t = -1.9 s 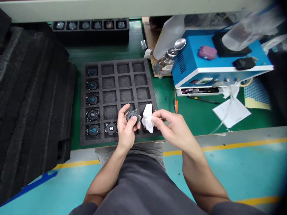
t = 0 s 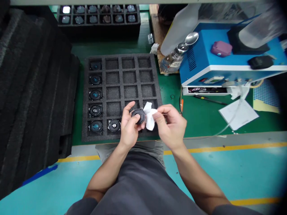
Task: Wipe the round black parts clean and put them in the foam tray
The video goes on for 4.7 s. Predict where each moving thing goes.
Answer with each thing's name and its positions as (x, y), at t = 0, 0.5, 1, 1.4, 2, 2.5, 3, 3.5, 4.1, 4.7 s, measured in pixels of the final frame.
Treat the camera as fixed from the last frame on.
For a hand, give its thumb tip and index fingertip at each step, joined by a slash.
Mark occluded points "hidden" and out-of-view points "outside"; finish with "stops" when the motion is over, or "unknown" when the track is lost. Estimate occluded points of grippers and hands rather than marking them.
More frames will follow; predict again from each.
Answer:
round black watch case: (138, 116) (138, 115) (141, 113) (145, 105) (148, 106) stops
round black watch case: (114, 125) (114, 125) (114, 125) (114, 125) (114, 125) (114, 125) (115, 129) (112, 132) (134, 114) (136, 116)
white wiping cloth: (150, 116) (145, 116) (202, 102) (198, 112) (194, 116) (181, 116) (174, 118) (171, 120) (150, 121) (148, 121)
left hand: (140, 114)/(135, 104) (141, 116)/(134, 104) (146, 117)/(142, 106) (151, 108)/(151, 98) (154, 113)/(149, 104) (115, 131)/(107, 124) (115, 133)/(111, 126) (116, 133)/(114, 125) (136, 112)/(134, 112) (140, 115)/(134, 113)
right hand: (155, 112)/(154, 115) (145, 114)/(145, 117) (235, 96)/(224, 98) (219, 105)/(210, 108) (215, 109)/(207, 111) (196, 110)/(193, 109) (185, 112)/(183, 113) (179, 114)/(178, 115) (154, 116)/(152, 118) (151, 115)/(149, 118)

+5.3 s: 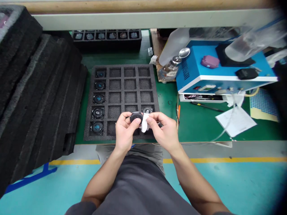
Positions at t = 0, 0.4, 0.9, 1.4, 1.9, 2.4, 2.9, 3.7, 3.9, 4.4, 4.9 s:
left hand: (142, 119)/(132, 115) (143, 120)/(131, 114) (143, 121)/(131, 114) (143, 122)/(131, 114) (145, 123)/(135, 115) (144, 120)/(139, 114) (144, 121)/(139, 114) (144, 120)/(139, 113) (143, 120)/(139, 113) (145, 120)/(140, 113) (141, 118)/(137, 112)
right hand: (148, 118)/(147, 121) (146, 119)/(145, 121) (148, 117)/(148, 114) (148, 118)/(146, 121) (148, 119)/(148, 115) (150, 118)/(150, 111) (148, 117)/(153, 107) (148, 117)/(153, 108) (147, 120)/(151, 110) (148, 119)/(153, 109) (152, 121)/(153, 112)

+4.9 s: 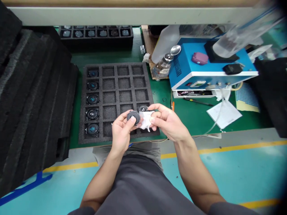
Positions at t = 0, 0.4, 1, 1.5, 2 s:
right hand: (148, 120)/(148, 111) (145, 118)/(144, 115) (143, 119)/(143, 113) (142, 119)/(146, 108) (142, 117)/(148, 105)

